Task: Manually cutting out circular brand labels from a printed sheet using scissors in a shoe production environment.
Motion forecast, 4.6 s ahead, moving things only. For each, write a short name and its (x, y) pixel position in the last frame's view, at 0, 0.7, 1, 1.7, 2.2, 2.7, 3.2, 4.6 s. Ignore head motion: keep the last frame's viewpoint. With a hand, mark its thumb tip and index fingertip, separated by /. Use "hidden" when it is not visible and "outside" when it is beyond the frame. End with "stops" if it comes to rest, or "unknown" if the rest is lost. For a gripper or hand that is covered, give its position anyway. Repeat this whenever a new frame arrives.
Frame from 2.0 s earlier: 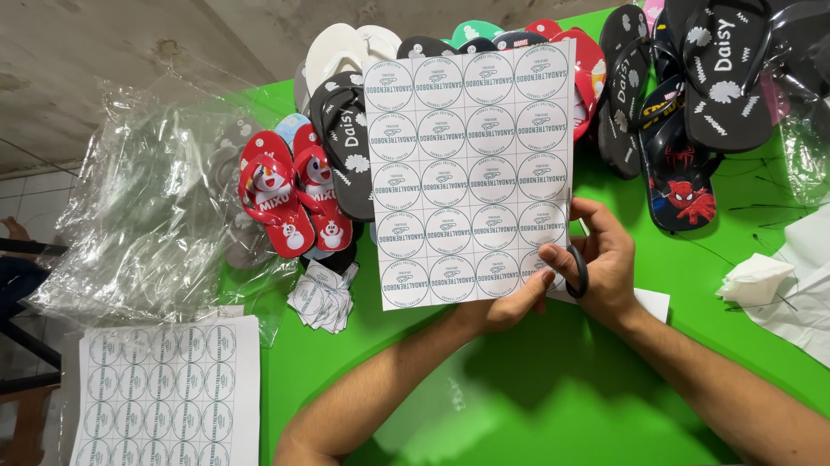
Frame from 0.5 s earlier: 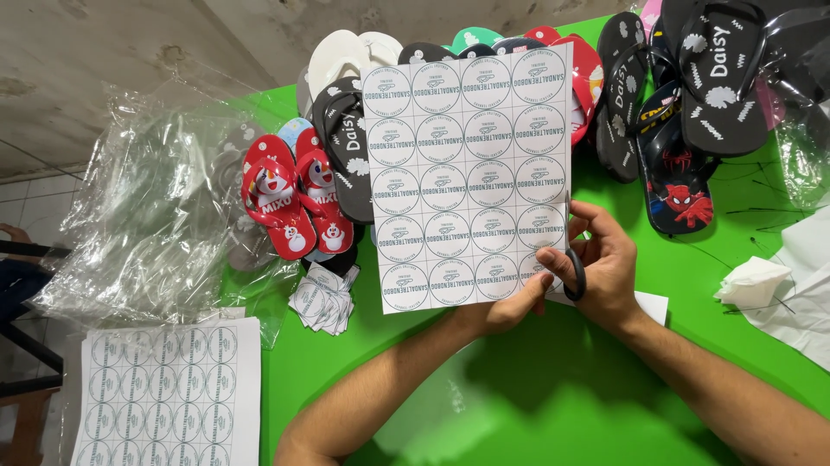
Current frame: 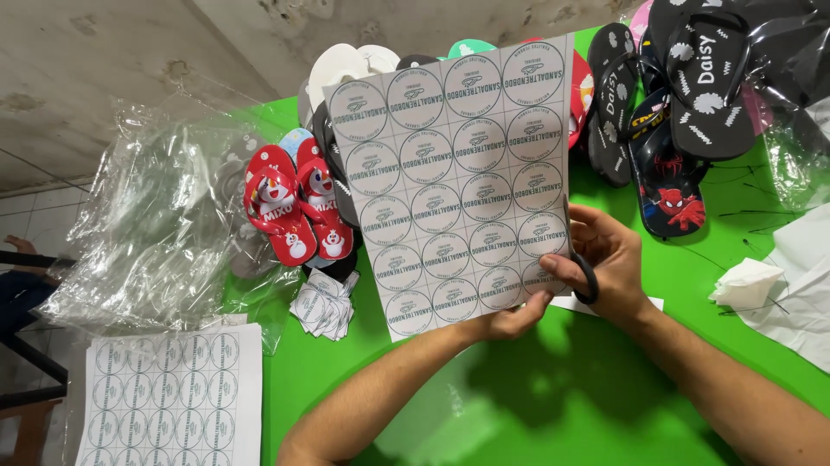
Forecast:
white sheet of printed circular labels: (456, 192) (523, 291) (546, 329) (548, 327) stops
black-handled scissors: (577, 261) (641, 263) (647, 273) (637, 268) (635, 269) (632, 268) stops
left hand: (544, 281)/(538, 302) (440, 210)/(504, 237) (480, 278)/(491, 261) (493, 272)/(498, 256) (495, 270)/(502, 255) (492, 267)/(490, 251) (492, 267)/(494, 259) (494, 266)/(501, 260)
right hand: (541, 263)/(553, 207) (617, 294)/(577, 249) (627, 304)/(583, 267) (617, 304)/(578, 268) (615, 306)/(576, 269) (613, 303)/(573, 265) (608, 298)/(571, 260) (612, 298)/(576, 255)

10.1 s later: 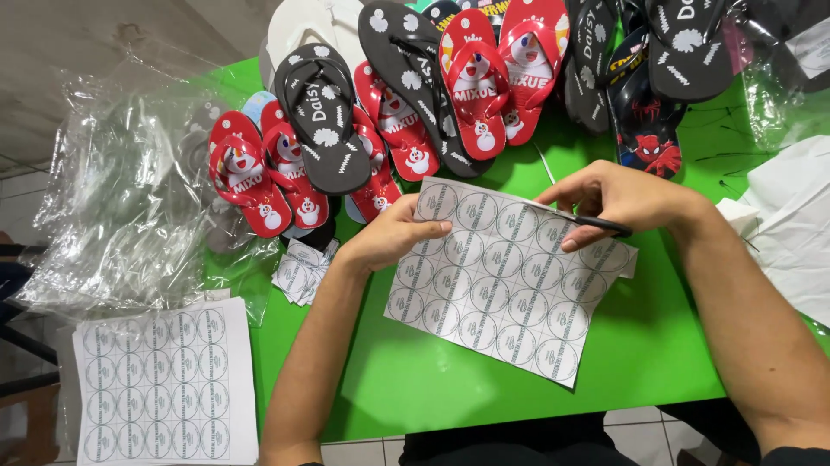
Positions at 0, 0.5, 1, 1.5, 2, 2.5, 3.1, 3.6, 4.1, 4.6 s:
white sheet of printed circular labels: (503, 278) (498, 290) (499, 301) (507, 299) stops
black-handled scissors: (581, 219) (578, 233) (579, 241) (577, 241) (577, 237) (576, 238) stops
left hand: (451, 227)/(456, 217) (449, 239)/(445, 245) (449, 250)/(464, 246) (453, 249)/(459, 255) (453, 244)/(457, 251) (454, 246)/(460, 252) (453, 246)/(459, 249) (453, 245)/(456, 252) (456, 248)/(463, 251) (456, 248)/(467, 248)
right hand: (566, 254)/(528, 213) (562, 265)/(523, 230) (565, 278)/(526, 238) (563, 278)/(523, 237) (563, 268)/(523, 232) (562, 270)/(522, 232) (565, 271)/(524, 228) (568, 272)/(526, 230) (562, 275)/(525, 234) (558, 279)/(523, 234)

